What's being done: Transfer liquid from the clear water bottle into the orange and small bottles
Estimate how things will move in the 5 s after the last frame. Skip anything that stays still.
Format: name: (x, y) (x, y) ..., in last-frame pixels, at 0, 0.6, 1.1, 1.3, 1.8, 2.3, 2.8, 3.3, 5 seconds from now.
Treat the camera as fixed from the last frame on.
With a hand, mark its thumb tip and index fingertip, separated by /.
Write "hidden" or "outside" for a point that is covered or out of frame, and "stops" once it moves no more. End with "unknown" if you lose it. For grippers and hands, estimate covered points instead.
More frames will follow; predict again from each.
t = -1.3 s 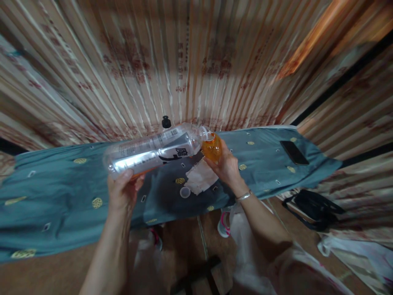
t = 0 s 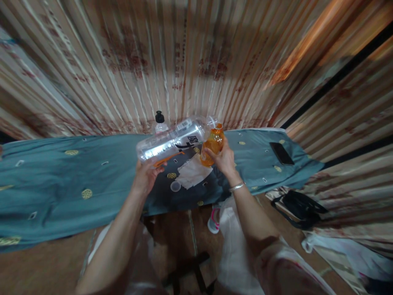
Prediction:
clear plastic water bottle: (174, 141) (188, 146) (191, 148) (191, 145) (171, 145) (149, 155) (150, 160) (146, 163) (146, 163)
orange translucent bottle: (212, 146) (213, 144) (213, 144) (213, 143) (212, 144) (206, 147) (205, 147) (205, 147) (175, 151)
left hand: (158, 157)/(156, 153) (178, 168)/(170, 155) (178, 167)/(177, 162) (177, 166)/(176, 163) (172, 173)/(166, 164) (162, 177)/(148, 170) (163, 181)/(148, 173) (155, 188)/(139, 184) (189, 165)/(172, 152)
right hand: (205, 149)/(218, 134) (207, 146)/(220, 133) (208, 145)/(219, 133) (207, 145)/(219, 133) (206, 146)/(217, 134) (200, 150)/(209, 137) (199, 151)/(207, 138) (199, 151)/(208, 136) (198, 164)/(199, 159)

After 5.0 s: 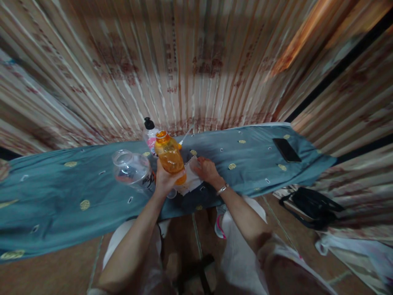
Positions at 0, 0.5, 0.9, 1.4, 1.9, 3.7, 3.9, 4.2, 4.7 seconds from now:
orange translucent bottle: (170, 157) (171, 155) (172, 153) (178, 155) (186, 157) hidden hidden (189, 157) (188, 159)
white paper tissue: (192, 176) (202, 166) (200, 167) (198, 170) (199, 148) (185, 162) (190, 162) (204, 157) (181, 138)
right hand: (197, 168)/(197, 162) (215, 159)/(212, 160) (205, 161)/(205, 161) (203, 168)/(202, 162) (190, 146)/(199, 149) (193, 177)/(186, 179) (203, 173)/(191, 173) (199, 152)/(198, 155) (180, 138)/(179, 140)

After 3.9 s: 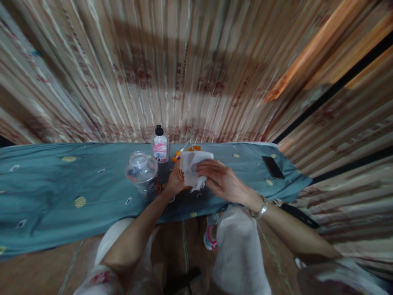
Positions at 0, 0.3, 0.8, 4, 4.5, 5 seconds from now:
orange translucent bottle: hidden (190, 164) (189, 166) (190, 165) (189, 165) (189, 173)
white paper tissue: (194, 168) (205, 165) (186, 146) (201, 179) stops
orange pump dispenser top: (178, 155) (178, 155) (178, 155) (178, 155) (191, 145) (198, 141)
right hand: (206, 179)/(195, 179) (201, 161)/(200, 163) (186, 146)/(184, 148) unknown

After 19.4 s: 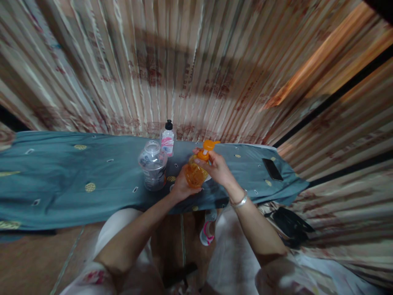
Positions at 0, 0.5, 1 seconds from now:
orange translucent bottle: (196, 170) (195, 173) (208, 165)
orange pump dispenser top: (207, 150) (207, 149) (225, 139)
right hand: (192, 159)/(193, 156) (195, 164)/(193, 155) (209, 151)/(212, 150)

